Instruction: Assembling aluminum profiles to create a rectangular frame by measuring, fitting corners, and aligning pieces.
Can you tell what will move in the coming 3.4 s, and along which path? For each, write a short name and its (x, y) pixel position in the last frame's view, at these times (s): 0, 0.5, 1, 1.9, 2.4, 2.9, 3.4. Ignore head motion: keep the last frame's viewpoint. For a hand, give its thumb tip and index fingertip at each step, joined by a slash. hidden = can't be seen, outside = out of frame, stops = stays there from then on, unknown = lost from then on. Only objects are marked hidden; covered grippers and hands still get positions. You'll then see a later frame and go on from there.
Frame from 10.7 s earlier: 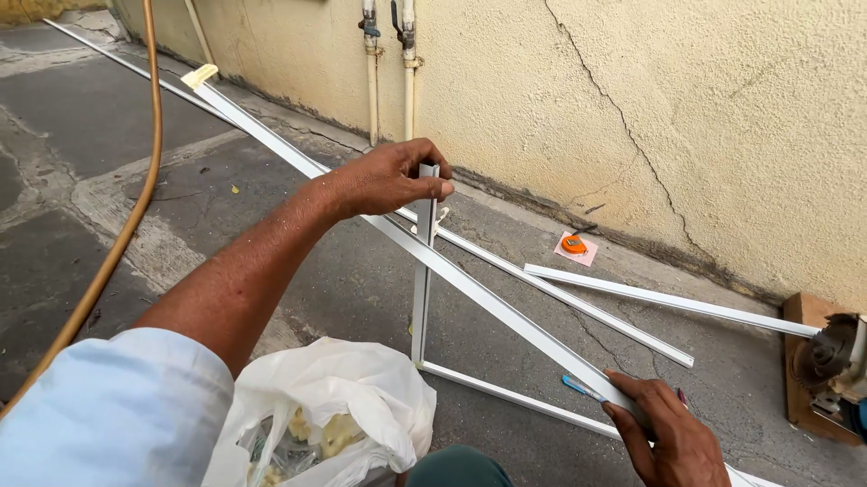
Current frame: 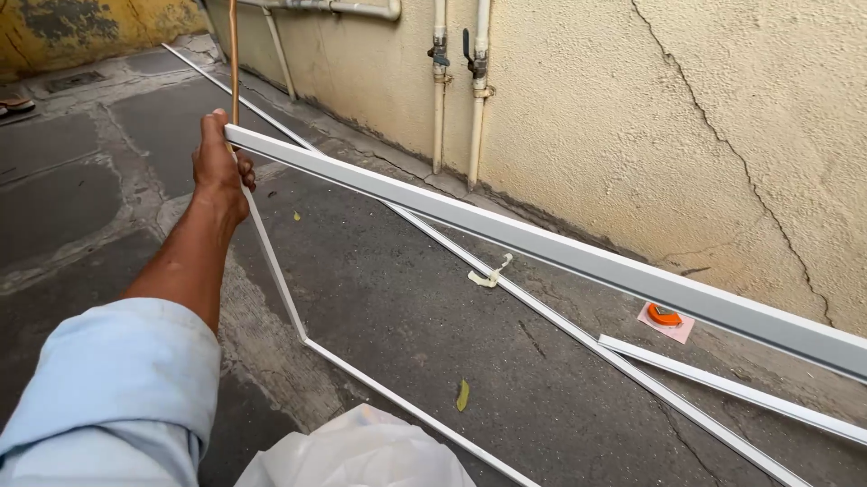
white aluminum frame assembly: (309, 341) (301, 336) outside outside outside outside outside
long white profile with corner connectors: (555, 252) (565, 289) outside outside outside outside outside
left hand: (220, 114)/(232, 145) (223, 129)/(232, 138) (721, 198)/(709, 173) outside unknown

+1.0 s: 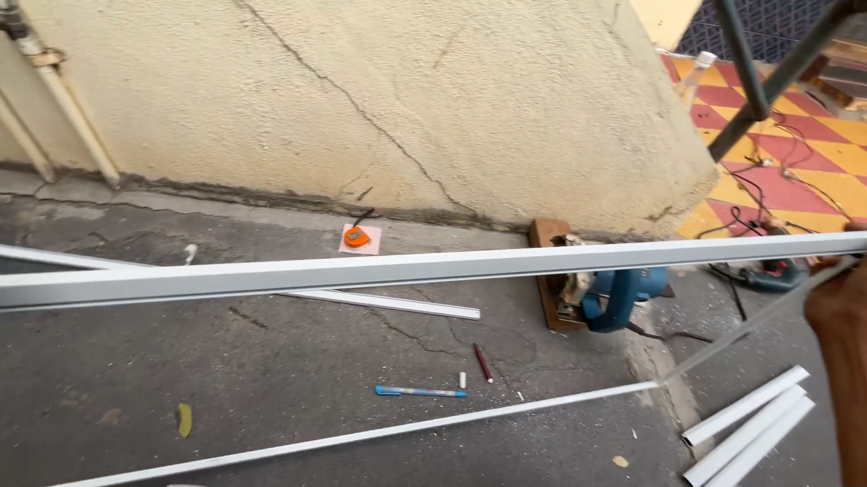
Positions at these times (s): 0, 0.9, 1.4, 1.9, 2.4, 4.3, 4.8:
white aluminum frame assembly: (393, 430) (729, 372) (739, 375) (742, 375) (733, 379) outside outside
long white profile with corner connectors: (379, 272) (509, 251) (582, 224) (565, 226) (554, 237) (307, 205) (330, 222)
left hand: (124, 141)/(113, 114) (797, 245)/(784, 230) (818, 214)/(788, 202) (797, 217)/(762, 209) (790, 229)/(749, 222) (307, 221)/(282, 185) (299, 232)/(317, 211)

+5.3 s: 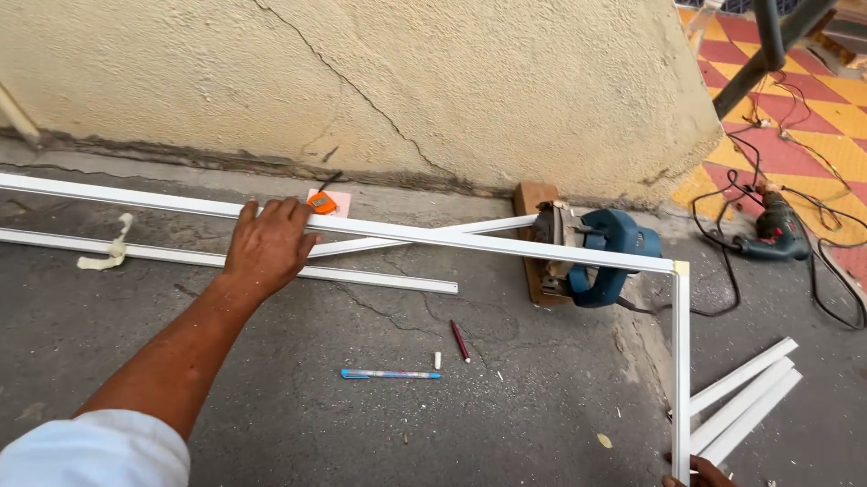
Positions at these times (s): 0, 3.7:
white aluminum frame assembly: (680, 379) (686, 395)
long white profile with corner connectors: (278, 215) (714, 280)
orange tape measure: (321, 203) (622, 462)
left hand: (320, 241)/(309, 210) (581, 430)/(561, 425)
right hand: (665, 470)/(676, 454) (592, 454)/(584, 399)

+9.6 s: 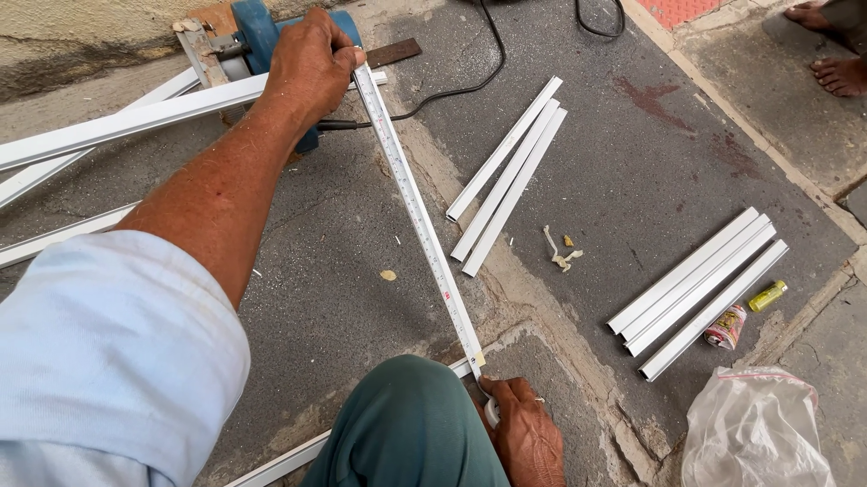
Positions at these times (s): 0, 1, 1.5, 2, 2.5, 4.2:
orange tape measure: (493, 413) (420, 245) (408, 202) (441, 286) hidden hidden
short white aluminum profile: (504, 147) (504, 147) (504, 147) (504, 147) hidden (573, 115)
left hand: (359, 53)/(344, 48) (360, 66)/(344, 61) (315, 3)/outside (340, 289)/(323, 270) (17, 201)/outside unknown

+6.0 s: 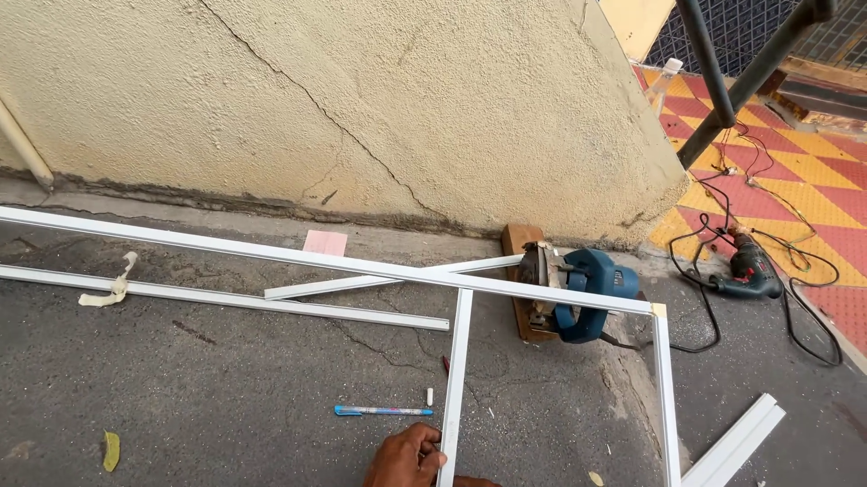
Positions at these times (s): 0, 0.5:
short white aluminum profile: (455, 386) (475, 386)

